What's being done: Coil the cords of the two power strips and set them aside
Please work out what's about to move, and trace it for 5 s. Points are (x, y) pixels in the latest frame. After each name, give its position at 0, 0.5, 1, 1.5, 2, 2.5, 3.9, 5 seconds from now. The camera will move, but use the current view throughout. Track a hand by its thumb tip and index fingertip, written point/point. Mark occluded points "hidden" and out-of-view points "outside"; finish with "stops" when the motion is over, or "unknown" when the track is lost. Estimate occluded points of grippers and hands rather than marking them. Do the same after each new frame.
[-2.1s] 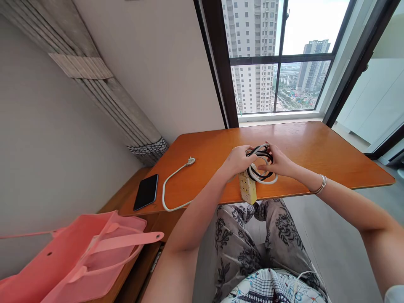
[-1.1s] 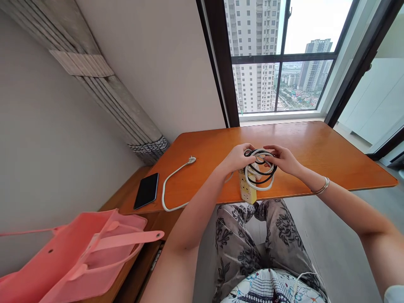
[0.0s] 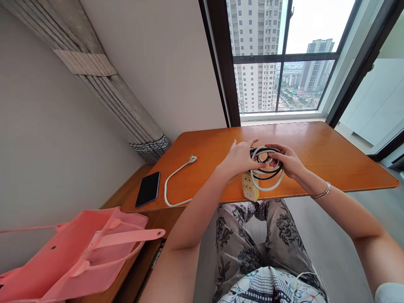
yellow power strip with white cord: (251, 186) (255, 188) (260, 190) (262, 194) (260, 188) (264, 189) (275, 165) (277, 187)
white power strip with black cord: (266, 164) (269, 169) (271, 167) (281, 174) (275, 171) (275, 171) (272, 154) (276, 170)
left hand: (267, 166)/(259, 140) (266, 161)/(264, 152) (270, 157)/(269, 161) (258, 137)/(261, 140) (263, 142)/(263, 145) (263, 149)/(260, 138) (238, 154)/(239, 143) (224, 150)/(224, 141)
right hand: (267, 154)/(265, 147) (270, 150)/(270, 143) (271, 148)/(268, 139) (266, 153)/(261, 137) (258, 146)/(261, 140) (267, 141)/(264, 139) (280, 121)/(272, 119) (268, 140)/(261, 140)

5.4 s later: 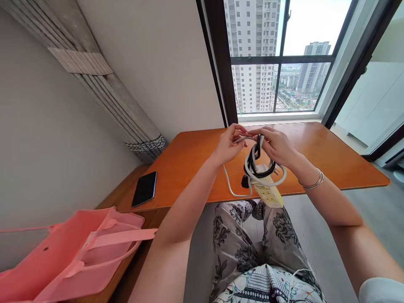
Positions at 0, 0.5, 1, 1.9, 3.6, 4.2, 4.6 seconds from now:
yellow power strip with white cord: (268, 190) (265, 180) (263, 182) (273, 165) (259, 167) (255, 168) (256, 170)
white power strip with black cord: (263, 170) (262, 165) (260, 164) (268, 156) (266, 164) stops
left hand: (248, 142)/(245, 134) (247, 146)/(240, 150) (242, 150)/(237, 154) (279, 172)/(283, 166) (253, 189)/(256, 162) (251, 191)/(237, 160) (258, 192)/(243, 163)
right hand: (258, 138)/(247, 137) (260, 134)/(254, 142) (261, 131)/(257, 139) (268, 128)/(265, 131) unknown

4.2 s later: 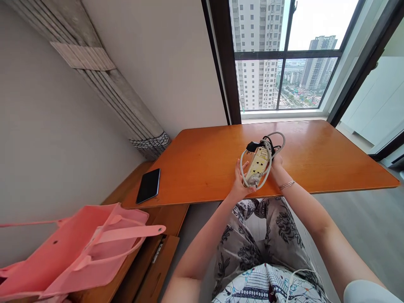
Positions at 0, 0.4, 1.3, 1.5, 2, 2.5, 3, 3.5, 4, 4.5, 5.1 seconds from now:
yellow power strip with white cord: (258, 167) (259, 168) (204, 146) (193, 147) (193, 152) (191, 155) stops
white power strip with black cord: (266, 161) (268, 161) (196, 146) (186, 147) (184, 152) stops
left hand: (255, 190)/(240, 158) (261, 190)/(246, 161) (207, 158)/(189, 144) (196, 157)/(178, 144) (193, 160)/(169, 150) (213, 153)/(206, 145) (242, 158)/(243, 153) (238, 155)/(239, 156) stops
right hand: (274, 143)/(270, 150) (272, 144)/(266, 151) (262, 154)/(262, 153) (260, 155)/(261, 155) (259, 157)/(259, 157) (264, 151)/(264, 151) (270, 150)/(271, 153) (268, 155)/(269, 158) stops

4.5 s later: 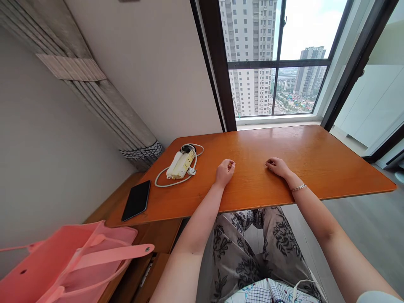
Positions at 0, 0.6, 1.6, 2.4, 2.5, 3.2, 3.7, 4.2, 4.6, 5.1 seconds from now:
yellow power strip with white cord: (184, 165) (184, 165) (184, 165) (184, 165) (184, 165) (186, 160) (204, 156) (246, 166) (247, 170) (248, 171)
white power strip with black cord: (174, 164) (174, 164) (174, 164) (174, 164) (174, 164) (177, 159) (197, 153) (245, 159) (247, 162) (247, 162)
left hand: (233, 164)/(234, 165) (234, 165)/(234, 166) (234, 165)/(235, 166) (227, 165)/(227, 160) (216, 162)/(215, 155) (191, 167)/(176, 166) (204, 160)/(193, 156) (246, 171)/(242, 157) (245, 173)/(244, 159) (241, 174)/(245, 159)
right hand: (266, 164)/(265, 166) (266, 164)/(266, 166) (266, 164)/(266, 166) (266, 163)/(266, 166) (266, 164)/(266, 166) (266, 164)/(266, 166) (265, 163)/(266, 165) (276, 147)/(267, 152) (271, 151)/(268, 152) (267, 156)/(265, 150)

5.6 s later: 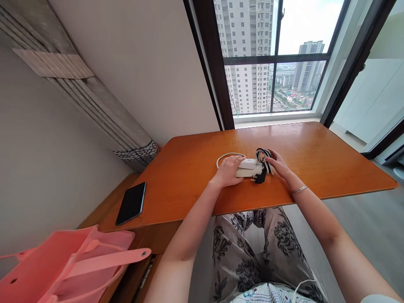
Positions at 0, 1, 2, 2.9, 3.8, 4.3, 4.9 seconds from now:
yellow power strip with white cord: (247, 173) (247, 175) (246, 175) (244, 172) (245, 168) (239, 159) (234, 161)
white power strip with black cord: (247, 164) (247, 167) (246, 167) (241, 164) (244, 160) (235, 153) (226, 155)
left hand: (242, 177)/(247, 159) (260, 153)/(262, 152) (259, 151)/(257, 152) (251, 145)/(250, 145) (248, 174)/(250, 157) (237, 165)/(236, 153) (240, 164)/(242, 161)
right hand: (263, 157)/(262, 151) (264, 163)/(261, 151) (266, 162)/(260, 153) (262, 158)/(265, 156) (277, 148)/(281, 149) (287, 148)/(291, 146) (284, 152)/(286, 148)

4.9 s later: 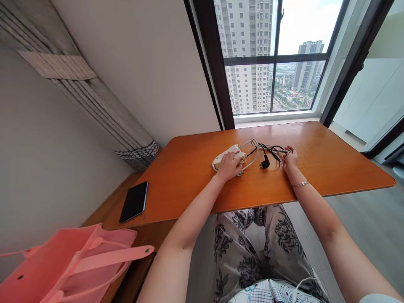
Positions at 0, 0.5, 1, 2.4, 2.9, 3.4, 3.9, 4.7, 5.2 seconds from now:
yellow power strip with white cord: (235, 160) (230, 161) (232, 157) (231, 160) (234, 158) (247, 160) (238, 148) (240, 153) (241, 152)
left hand: (240, 163)/(242, 160) (244, 172)/(245, 170) (231, 154)/(231, 152) (238, 166)/(234, 157) (234, 160)/(230, 160) (247, 154)/(250, 162) (241, 153)/(233, 148) (250, 159)/(248, 152) (241, 153)/(239, 151)

